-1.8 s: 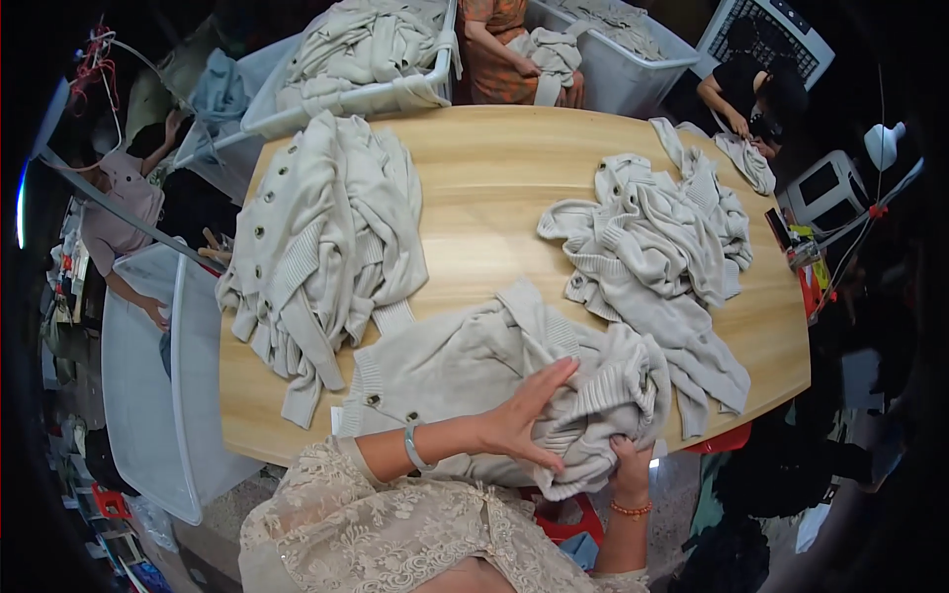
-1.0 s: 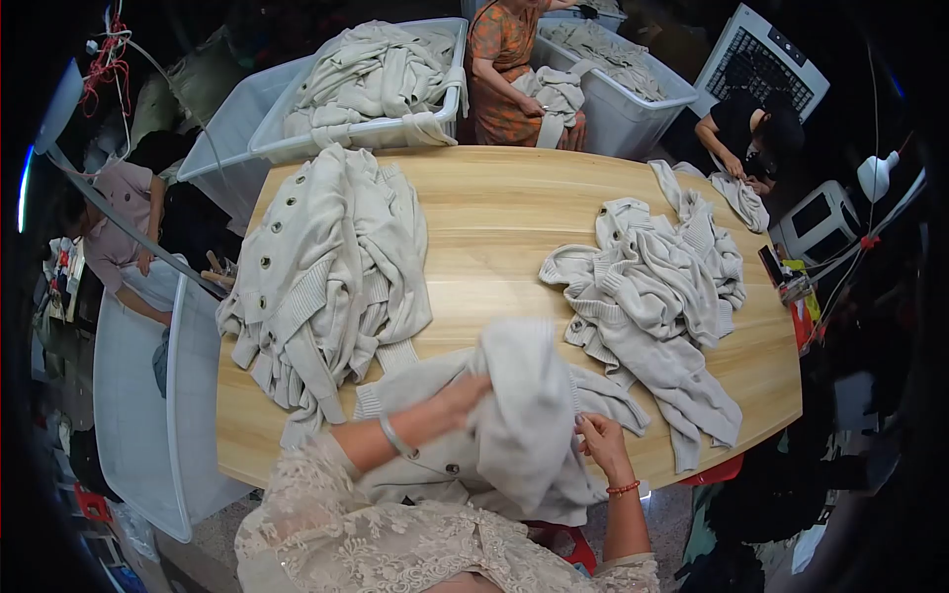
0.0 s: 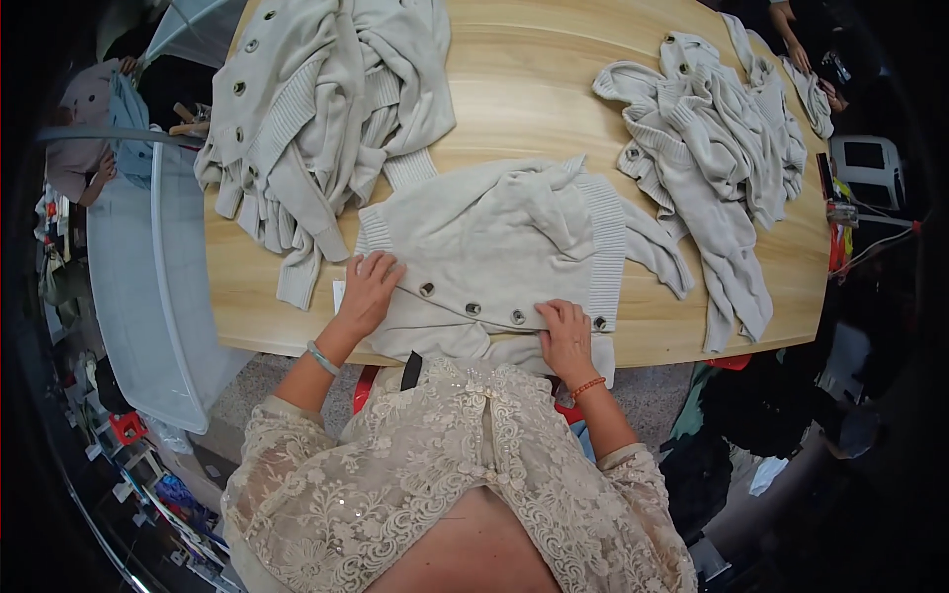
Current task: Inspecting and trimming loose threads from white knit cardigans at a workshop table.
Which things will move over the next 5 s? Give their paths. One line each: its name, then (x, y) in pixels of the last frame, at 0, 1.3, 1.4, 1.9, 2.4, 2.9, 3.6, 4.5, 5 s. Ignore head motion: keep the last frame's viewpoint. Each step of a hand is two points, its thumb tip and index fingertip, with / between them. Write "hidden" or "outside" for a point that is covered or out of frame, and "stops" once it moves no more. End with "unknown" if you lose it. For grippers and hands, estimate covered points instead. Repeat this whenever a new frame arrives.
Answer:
white knit cardigan with dark buttons: (489, 259) (497, 262) (480, 260) (503, 260) (518, 268) (521, 263) (531, 260) (490, 259) (515, 263)
left hand: (387, 287)/(402, 269) (353, 286)/(349, 257) (353, 282)/(349, 265) (352, 292)/(353, 282) (372, 244)/(370, 234) (390, 213)/(385, 205) (395, 221)/(390, 214) (413, 281)/(412, 265) (413, 269)/(411, 264)
right hand: (544, 335)/(541, 309) (580, 275)/(595, 275) (552, 275)/(559, 270) (445, 316)/(456, 304) (580, 353)/(594, 345) (598, 301)/(612, 279) (637, 271)/(650, 265) (439, 274)/(429, 260) (417, 279)/(423, 269)

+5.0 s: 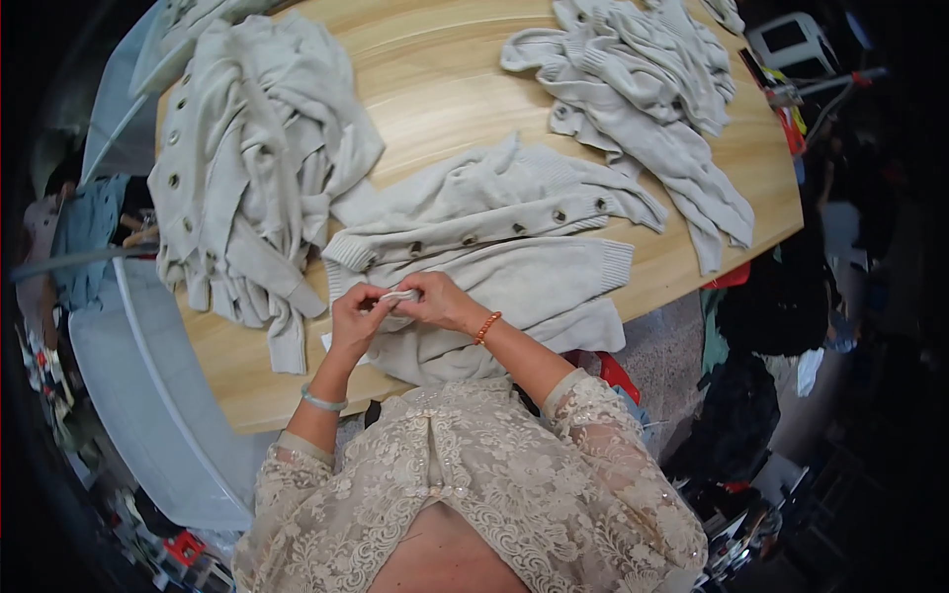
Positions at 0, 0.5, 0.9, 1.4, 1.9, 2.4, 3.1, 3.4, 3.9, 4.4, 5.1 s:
white knit cardigan with dark buttons: (482, 255) (472, 251) (472, 251) (467, 253) (462, 258) (469, 256) (489, 236) (485, 245) (475, 252) (480, 256) (487, 250)
left hand: (391, 300)/(388, 296) (371, 268)/(371, 251) (398, 288)/(398, 290) (406, 288)/(408, 288) (406, 301)/(409, 291) (362, 285)/(364, 278) (424, 270)/(419, 270) (424, 272)/(424, 272) (418, 290)/(425, 285) (417, 272)/(421, 261) (470, 265)/(467, 268)
right hand: (398, 308)/(401, 296) (409, 309)/(408, 298) (414, 298)/(411, 274) (420, 311)/(412, 286) (427, 301)/(414, 288) (434, 299)/(440, 295) (433, 292)/(428, 283) (432, 296)/(438, 281) (451, 292)/(439, 286) (478, 293)/(481, 289) (472, 286)/(479, 266)

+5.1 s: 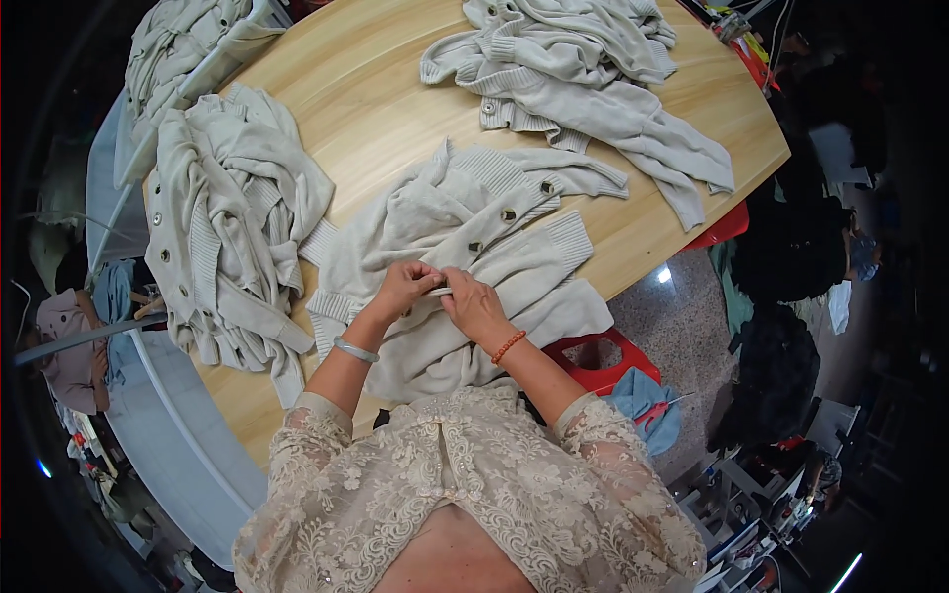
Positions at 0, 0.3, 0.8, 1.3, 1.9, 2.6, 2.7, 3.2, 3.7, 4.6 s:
left hand: (439, 277)/(438, 281) (434, 297)/(439, 287) (427, 293)/(431, 290) (428, 293)/(419, 288) (478, 270)/(477, 267) (471, 276)/(477, 270) (469, 277)/(475, 270) (459, 273)/(454, 265) (500, 247)/(504, 235) (497, 254)/(505, 251)
right hand: (443, 297)/(447, 276) (450, 301)/(451, 289) (460, 293)/(446, 288) (465, 291)/(471, 286) (491, 285)/(494, 275) (497, 283)/(488, 273) (499, 283)/(489, 275) (516, 278)/(521, 274) (526, 271)/(527, 261) (528, 259)/(517, 254)

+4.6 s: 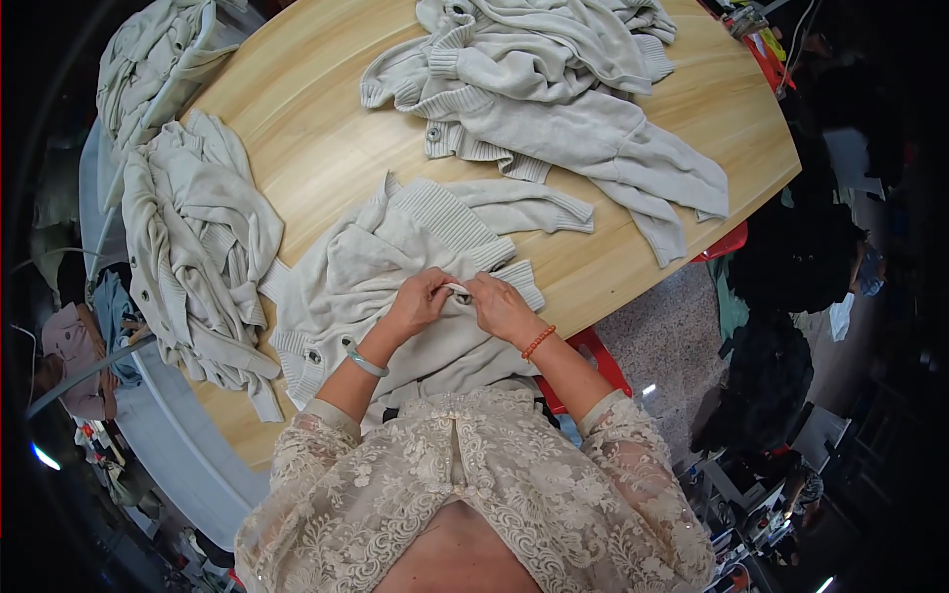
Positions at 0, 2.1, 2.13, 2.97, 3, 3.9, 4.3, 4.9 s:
white knit cardigan with dark buttons: (408, 282) (354, 301) (354, 300) (350, 329) (334, 340) (270, 435) (358, 352) hidden
left hand: (445, 289)/(454, 286) (488, 289)/(492, 277) (486, 290)/(490, 278) (342, 356)/(309, 339) (331, 365)/(300, 351) (446, 400)/(429, 322) (407, 327)/(413, 302) (119, 97)/(132, 72)
right hand: (475, 297)/(465, 290) (512, 288)/(500, 276) (512, 289)/(500, 277) (519, 276)/(516, 247) (517, 277)/(512, 244) (393, 385)/(378, 362) (451, 288)/(451, 270) (467, 249)/(470, 230)

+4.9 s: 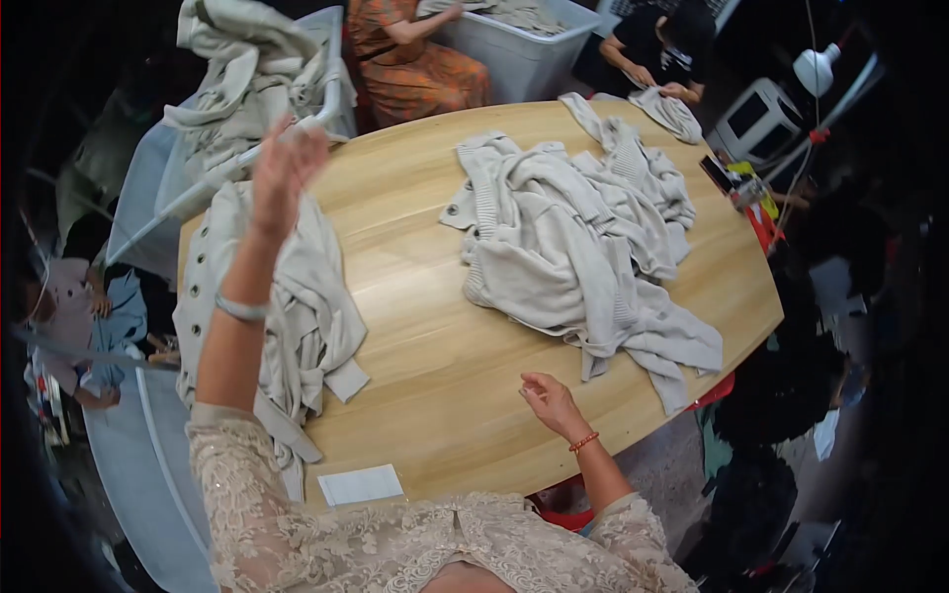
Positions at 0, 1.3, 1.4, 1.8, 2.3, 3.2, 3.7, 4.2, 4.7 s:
white knit cardigan with ribbed hem: (541, 245) (491, 351) (488, 351) (492, 345) (469, 367) (457, 372) stops
pink air blow gun with metal nozzle: hidden hidden hidden hidden hidden hidden (601, 550) (610, 561) (613, 500)
left hand: (290, 137)/(296, 116) (428, 501)/(438, 477) (422, 491)/(441, 463) (419, 462)/(434, 447) (292, 392)/(301, 390) (340, 442)/(345, 435) (362, 457)/(372, 439) (491, 496)/(511, 481) (529, 470)/(547, 448)
right hand: (524, 390)/(526, 376) (558, 438)/(561, 418) (555, 434)/(561, 403) (498, 463)/(485, 432) (614, 444)/(601, 428) (603, 484)/(611, 479) (585, 558)/(592, 561) (593, 561)/(603, 564) (610, 516)/(616, 511)

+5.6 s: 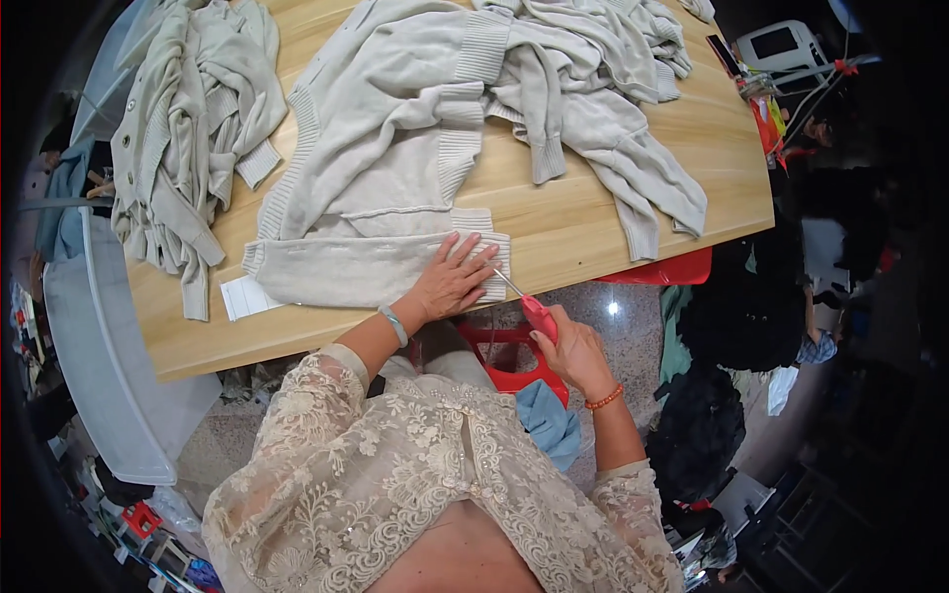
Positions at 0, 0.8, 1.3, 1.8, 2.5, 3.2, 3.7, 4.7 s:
white knit cardigan with ribbed hem: (385, 163) (385, 163) (385, 163) (385, 163) (406, 147) (394, 172) (385, 253) (395, 231)
pink air blow gun with metal nozzle: (537, 314) (516, 321) (452, 300) (367, 282) (454, 245) (521, 140) (367, 160) (508, 290)
left hand: (481, 291)/(500, 263) (474, 300)/(489, 267) (393, 291)/(382, 252) (398, 297)/(392, 259) (318, 135)/(308, 122) (360, 232)/(370, 222) (367, 317)/(369, 305) (296, 292)/(298, 279)
right hand: (538, 331)/(549, 313) (521, 334)/(521, 314) (463, 313)/(464, 298) (376, 298)/(378, 275) (446, 254)/(469, 260) (496, 159)/(505, 152) (375, 205)/(387, 170) (495, 328)/(515, 304)

